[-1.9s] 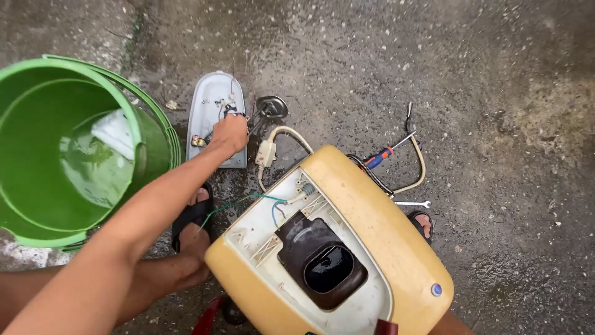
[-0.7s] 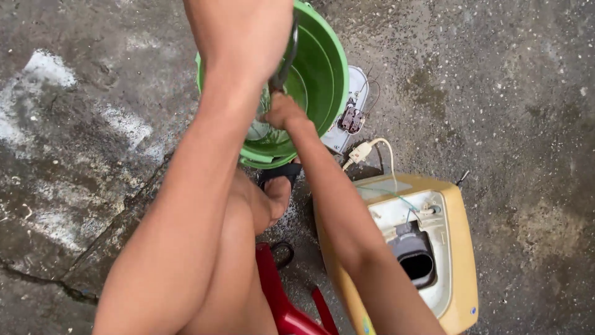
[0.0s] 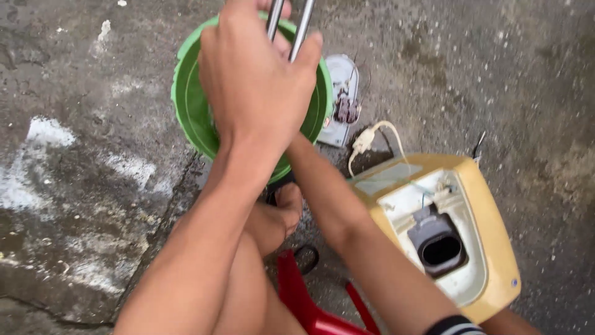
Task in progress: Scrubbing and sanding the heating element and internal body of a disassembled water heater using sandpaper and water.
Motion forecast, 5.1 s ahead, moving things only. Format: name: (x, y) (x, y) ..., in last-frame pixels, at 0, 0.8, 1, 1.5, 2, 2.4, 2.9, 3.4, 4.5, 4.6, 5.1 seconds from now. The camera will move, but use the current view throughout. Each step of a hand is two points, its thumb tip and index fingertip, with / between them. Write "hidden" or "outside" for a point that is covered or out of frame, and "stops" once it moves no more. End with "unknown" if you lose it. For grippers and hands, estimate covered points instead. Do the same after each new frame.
metal heating element: (290, 23) (538, 245) (523, 284) (524, 287) (539, 289) (540, 285) (539, 307) (577, 322) outside outside (561, 311)
dark red sandpaper: hidden (560, 311) (551, 327) (533, 323) (554, 299) (544, 302) (562, 320) outside (579, 329) outside outside
left hand: (311, 35)/(286, 21) (522, 269)/(496, 250) (493, 298)/(477, 283) (504, 307)/(476, 287) (508, 301)/(490, 282) (510, 295)/(490, 284) (510, 309)/(490, 301) outside/(538, 322) outside outside (528, 279)/(530, 318)
right hand: (265, 114)/(269, 102) outside/(550, 290) outside/(555, 303) (537, 327)/(536, 312) (558, 309)/(564, 298) (548, 310)/(554, 296) (560, 321)/(565, 310) outside outside/(578, 334) outside outside

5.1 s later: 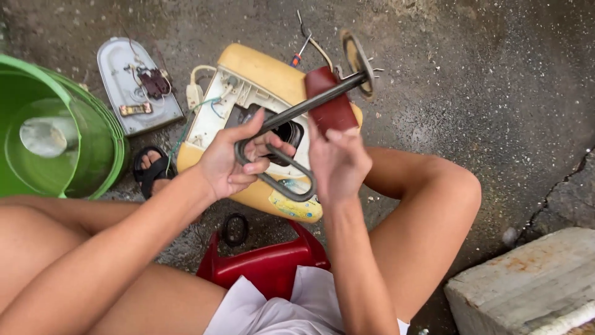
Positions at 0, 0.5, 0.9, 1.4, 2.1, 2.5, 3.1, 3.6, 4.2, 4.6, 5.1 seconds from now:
metal heating element: (297, 116) (288, 99) (272, 102) (270, 113) (277, 133) (273, 139) (298, 132) (307, 141) (316, 126) (324, 124) (314, 121)
dark red sandpaper: (330, 100) (296, 105) (282, 113) (298, 94) (293, 133) (279, 154) (317, 129) (314, 162) (343, 115) (356, 107) (398, 142)
left hand: (257, 112)/(278, 142) (246, 98)/(268, 132) (270, 127)/(251, 144) (264, 148)/(251, 146) (246, 166)/(248, 160) (246, 166)/(256, 155) (260, 170)/(268, 159) (277, 161)/(286, 158) (283, 164)/(280, 163) (284, 161)/(285, 159) (269, 152)/(267, 159)
right hand: (328, 133)/(334, 95) (317, 138)/(315, 130) (331, 113)/(305, 108) (341, 86)/(308, 76) (339, 115)/(305, 116) (320, 148)/(286, 143) (361, 117)/(323, 111) (345, 152)/(310, 148) (391, 114)/(348, 98) (411, 118)/(362, 97) (370, 157)/(372, 138)

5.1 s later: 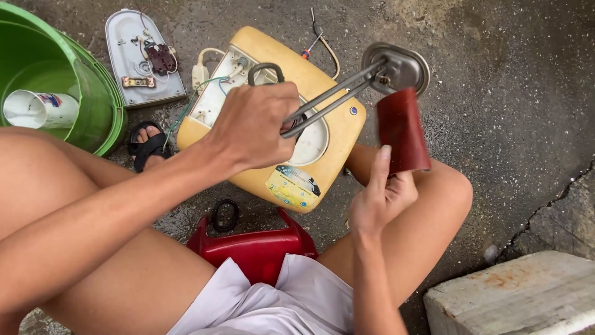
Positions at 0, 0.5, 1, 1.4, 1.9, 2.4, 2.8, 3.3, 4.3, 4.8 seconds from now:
metal heating element: (324, 102) (315, 108) (315, 113) (308, 114) (304, 119) (307, 124) (304, 130) (298, 128) (290, 125) (288, 128)
dark red sandpaper: (403, 130) (355, 132) (357, 137) (337, 132) (320, 151) (312, 162) (289, 171) (287, 169) (282, 162) (305, 143)
left hand: (276, 128)/(273, 134) (265, 124)/(261, 136) (265, 135)/(265, 132) (261, 136)/(251, 133) (266, 135)/(258, 137) (269, 143)/(262, 142) (258, 147)/(256, 149) (267, 140)/(262, 146) (264, 137)/(262, 129) (272, 124)/(280, 98)
right hand: (374, 143)/(377, 125) (362, 150)/(350, 128) (372, 150)/(357, 132) (355, 155)/(346, 101) (321, 160)/(322, 118) (317, 169)/(315, 127) (291, 180)/(289, 154) (289, 179)/(284, 154) (284, 179)/(279, 169) (302, 160)/(281, 142)

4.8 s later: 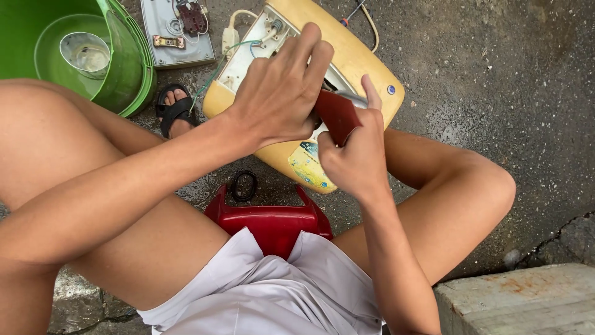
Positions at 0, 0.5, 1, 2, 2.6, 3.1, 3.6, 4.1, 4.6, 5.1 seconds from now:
metal heating element: (321, 98) (325, 88) (340, 87) (331, 96) (329, 94) (322, 95) (317, 98) (320, 101) (336, 103) (340, 102)
dark red sandpaper: (338, 115) (372, 90) (402, 99) (352, 122) (348, 119) (364, 121) (359, 117) (340, 128) (348, 135) (347, 135)
left hand: (304, 93)/(317, 62) (315, 88)/(341, 30) (339, 93)/(343, 49) (287, 64)/(301, 66) (290, 65)/(306, 57) (289, 62)/(303, 62) (277, 72)/(294, 70) (285, 74)/(298, 76) (291, 79)/(303, 74) (293, 78)/(311, 69)
right hand: (332, 135)/(312, 112) (360, 93)/(346, 72) (395, 92)/(380, 77) (364, 103)/(345, 97) (361, 102)/(349, 99) (374, 106)/(369, 88) (373, 103)/(350, 96) (352, 119)/(346, 117) (360, 126)/(345, 122) (356, 130)/(346, 125)

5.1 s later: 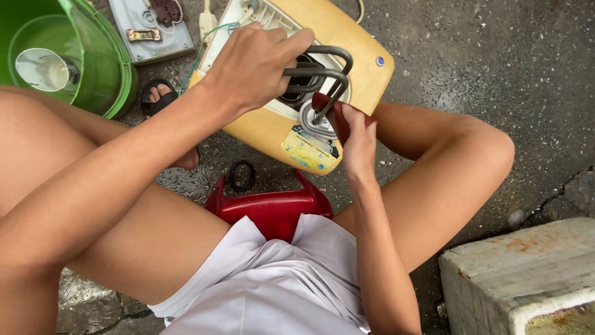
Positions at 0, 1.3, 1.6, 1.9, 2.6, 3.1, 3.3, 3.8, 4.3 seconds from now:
metal heating element: (327, 82) (315, 137) (321, 169) (317, 177) (316, 169) (321, 160) (321, 158) (319, 152) (322, 144)
dark red sandpaper: (338, 115) (381, 154) (358, 150) (348, 156) (360, 147) (359, 141) (353, 139) (350, 137) (354, 128)
left hand: (275, 61)/(293, 49) (283, 135)/(280, 137) (282, 197)/(286, 190) (288, 222)/(267, 201) (274, 186)/(259, 190) (279, 181)/(266, 185) (280, 184)/(268, 187) (278, 177)/(273, 179) (276, 168)/(277, 170)
right hand: (346, 109)/(336, 105) (398, 144)/(400, 150) (367, 128)/(368, 138) (360, 137)/(360, 148) (378, 136)/(370, 138) (380, 132)/(369, 130) (371, 128)/(362, 128) (370, 127)/(360, 125) (376, 121)/(365, 116)

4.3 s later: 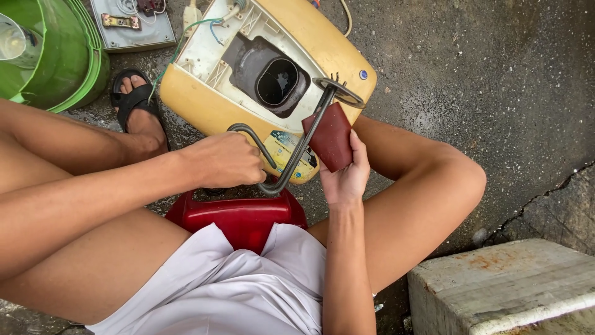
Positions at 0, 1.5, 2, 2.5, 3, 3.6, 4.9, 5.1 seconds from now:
metal heating element: (297, 151) (290, 145) (319, 135) (280, 120) (286, 102) (284, 97) (273, 31) (264, 33)
dark red sandpaper: (331, 137) (321, 134) (353, 134) (306, 131) (310, 124) (342, 105) (277, 104) (290, 112)
left hand: (247, 172)/(248, 174) (243, 149)/(243, 150) (259, 131)/(291, 80) (256, 59)/(250, 64) (261, 35)/(255, 44) (270, 32)/(264, 39) (211, 0)/(223, 24) (219, 19)/(234, 38)
right hand: (353, 131)/(342, 126) (316, 129)/(321, 118) (347, 121)/(351, 101) (300, 113)/(300, 99) (297, 115)/(301, 89) (323, 101)/(338, 74) (288, 88)/(295, 78) (296, 96)/(308, 90)

